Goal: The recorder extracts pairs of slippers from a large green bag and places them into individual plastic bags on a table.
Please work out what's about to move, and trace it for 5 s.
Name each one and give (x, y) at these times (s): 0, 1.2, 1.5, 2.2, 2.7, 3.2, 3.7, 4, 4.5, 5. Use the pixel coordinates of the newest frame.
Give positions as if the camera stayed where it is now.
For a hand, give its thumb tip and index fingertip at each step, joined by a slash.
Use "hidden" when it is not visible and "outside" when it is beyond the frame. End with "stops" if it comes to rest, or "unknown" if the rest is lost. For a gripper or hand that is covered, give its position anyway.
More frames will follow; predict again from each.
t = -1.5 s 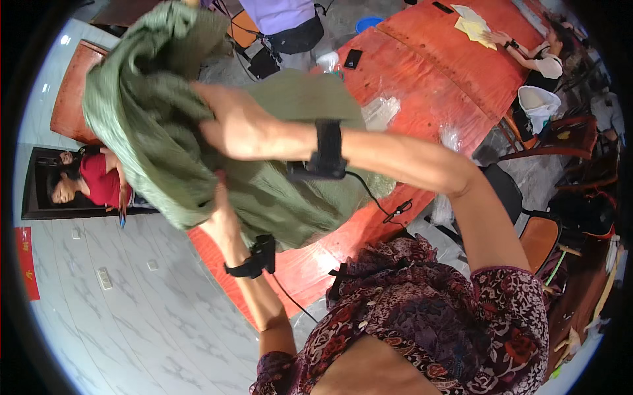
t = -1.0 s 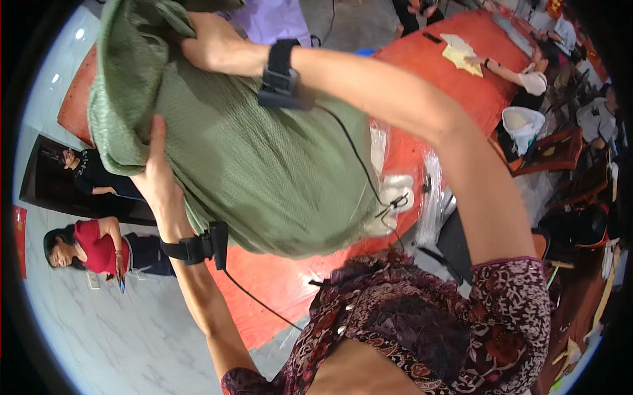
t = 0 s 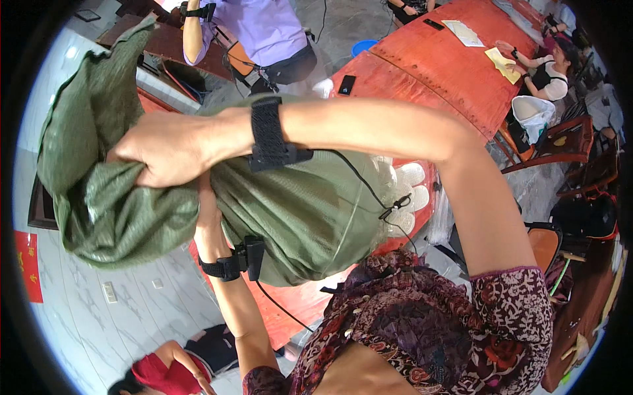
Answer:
green woven sack: (237, 193) (228, 223) (221, 206) (225, 178) (217, 172) (218, 163) (221, 169) (223, 172) (239, 170) (233, 173)
pile of bagged slippers: (404, 197) (404, 197) (404, 197) (404, 197) (404, 197) (357, 183) (358, 183) (359, 184) (360, 192) (344, 193)
left hand: (188, 163)/(174, 158) (121, 257)/(104, 207) (169, 248)/(166, 228) (150, 180)/(161, 158) (115, 167)/(132, 141) (139, 140)/(153, 123) unknown
right hand: (138, 181)/(121, 173) (148, 160)/(150, 141) (142, 151)/(131, 136) (307, 238)/(301, 187) (280, 204)/(286, 187) (365, 243)/(364, 235) (381, 219)/(384, 223) (375, 191)/(380, 195) (388, 150)/(385, 152) (424, 216)/(424, 215)

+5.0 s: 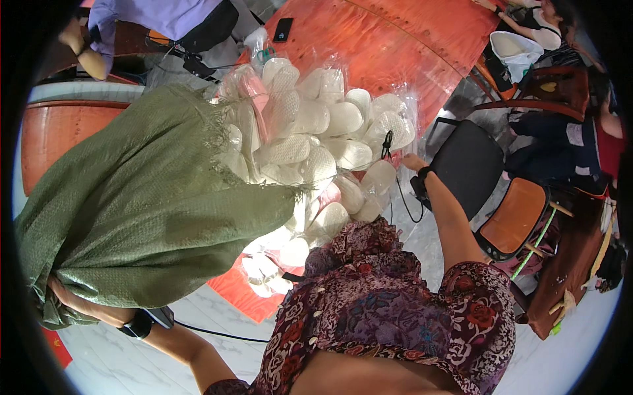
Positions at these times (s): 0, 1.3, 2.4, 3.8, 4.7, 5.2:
green woven sack: (143, 202) (151, 196) (134, 222) (199, 321) (160, 225) (175, 336)
pile of bagged slippers: (307, 153) (307, 153) (307, 153) (307, 153) (308, 127) (277, 160)
bagged pair of white slippers: (391, 120) (391, 120) (369, 82) (387, 42) stops
right hand: (396, 160)/(397, 158) (408, 190)/(412, 195) (399, 72)/(396, 72) (264, 166)/(293, 168) (357, 114)/(357, 106) (278, 183)/(269, 173)

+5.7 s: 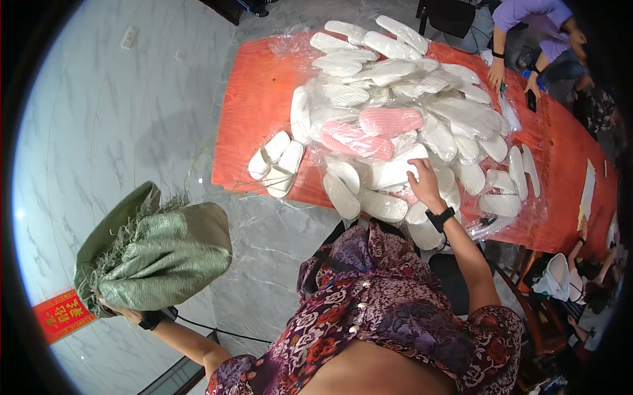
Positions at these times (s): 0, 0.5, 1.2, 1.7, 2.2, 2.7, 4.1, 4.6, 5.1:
green woven sack: (153, 252) (180, 252) (236, 282) (276, 222) (326, 223) (326, 223) (326, 223) (326, 223) hidden
pile of bagged slippers: (391, 123) (405, 128) (405, 128) (405, 128) (405, 128) (405, 128) (405, 128) (406, 138) (422, 119)
left hand: (97, 287)/(100, 265) (139, 274)/(141, 263) (206, 266)/(210, 271) (247, 218)/(244, 216) (274, 176)/(275, 171) (315, 211)/(316, 217) (345, 201)/(342, 203) (329, 178)/(335, 185) (370, 169)/(373, 179)
right hand: (409, 173)/(411, 161) (374, 229)/(374, 223) (364, 271)/(363, 265) (364, 278)/(366, 272) (398, 285)/(405, 282) (442, 255)/(446, 262) (468, 233)/(470, 232) (436, 230)/(430, 220) (470, 205)/(466, 200)

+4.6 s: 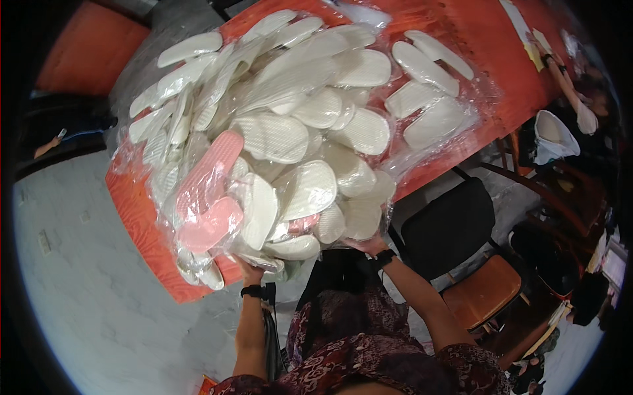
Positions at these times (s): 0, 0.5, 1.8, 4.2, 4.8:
pile of bagged slippers: (267, 148) (265, 116) (255, 114) (255, 123) (255, 123)
black and orange chair: (462, 255) (462, 255) (462, 255) (442, 204) (433, 211)
left hand: (229, 254)/(246, 246) (245, 225)/(267, 218) (252, 231)/(278, 219) unknown
right hand: (357, 226)/(347, 214) (375, 170)/(368, 165) (391, 171)/(380, 171) (460, 216)/(459, 223) (476, 235)/(477, 233)

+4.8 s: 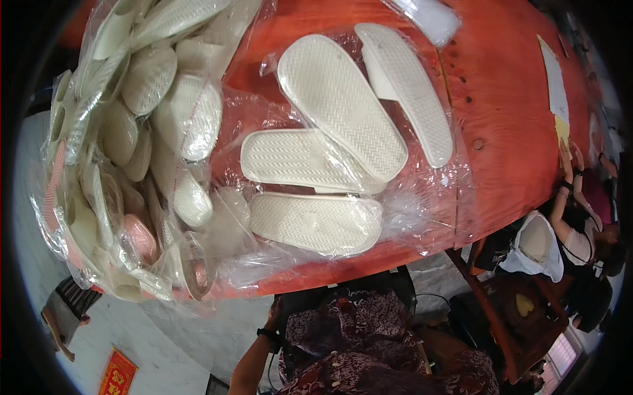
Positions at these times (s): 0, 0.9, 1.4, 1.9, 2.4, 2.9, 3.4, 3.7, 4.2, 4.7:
pair of white slippers: (312, 193) (312, 193) (312, 193) (312, 193) (314, 194) (316, 203) (327, 230) (329, 238) (330, 238) (335, 280)
clear plastic bag: (307, 193) (307, 193) (307, 193) (307, 193) (315, 197) (316, 205) (327, 227) (325, 228) (329, 229) (337, 269)
black and orange chair: (346, 288) (332, 275) (331, 378) stops
left hand: (282, 300)/(287, 296) (282, 278)/(284, 280) (253, 285)/(253, 279) (290, 278)/(271, 269) (297, 230)/(301, 211) (274, 212)/(278, 196) (266, 221)/(270, 207) (254, 221)/(250, 201) (269, 216)/(258, 207) (237, 293)/(207, 311)
right hand: (399, 317)/(403, 310) (391, 272)/(391, 257) (418, 268)/(420, 260) (357, 248)/(359, 230) (353, 226)/(340, 208) (355, 221)/(347, 209) (363, 229)/(364, 201) (368, 227)/(374, 180) (336, 180)/(339, 159) (379, 227)/(396, 195)

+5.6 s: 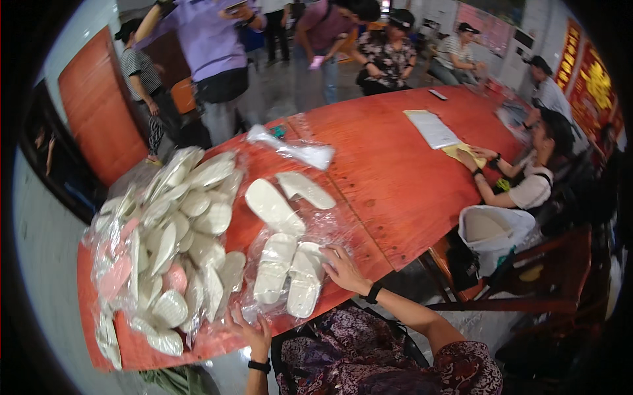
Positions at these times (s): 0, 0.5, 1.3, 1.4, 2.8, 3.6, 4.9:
pair of white slippers: (289, 274) (289, 274) (289, 274) (289, 274) (275, 269) stops
clear plastic bag: (289, 269) (289, 269) (289, 269) (289, 269) (273, 258) (181, 261) (301, 306)
left hand: (256, 316)/(231, 304) (257, 310)/(236, 298) (249, 312)/(233, 299) (248, 311)/(232, 299) (253, 246)/(246, 242) (138, 294)/(142, 293) (278, 272)/(272, 270)
right hand: (324, 267)/(320, 248) (324, 273)/(324, 252) (313, 268)/(299, 255) (315, 266)/(302, 254) (316, 243)/(317, 226) (312, 270)/(312, 255) (298, 250)/(298, 250)

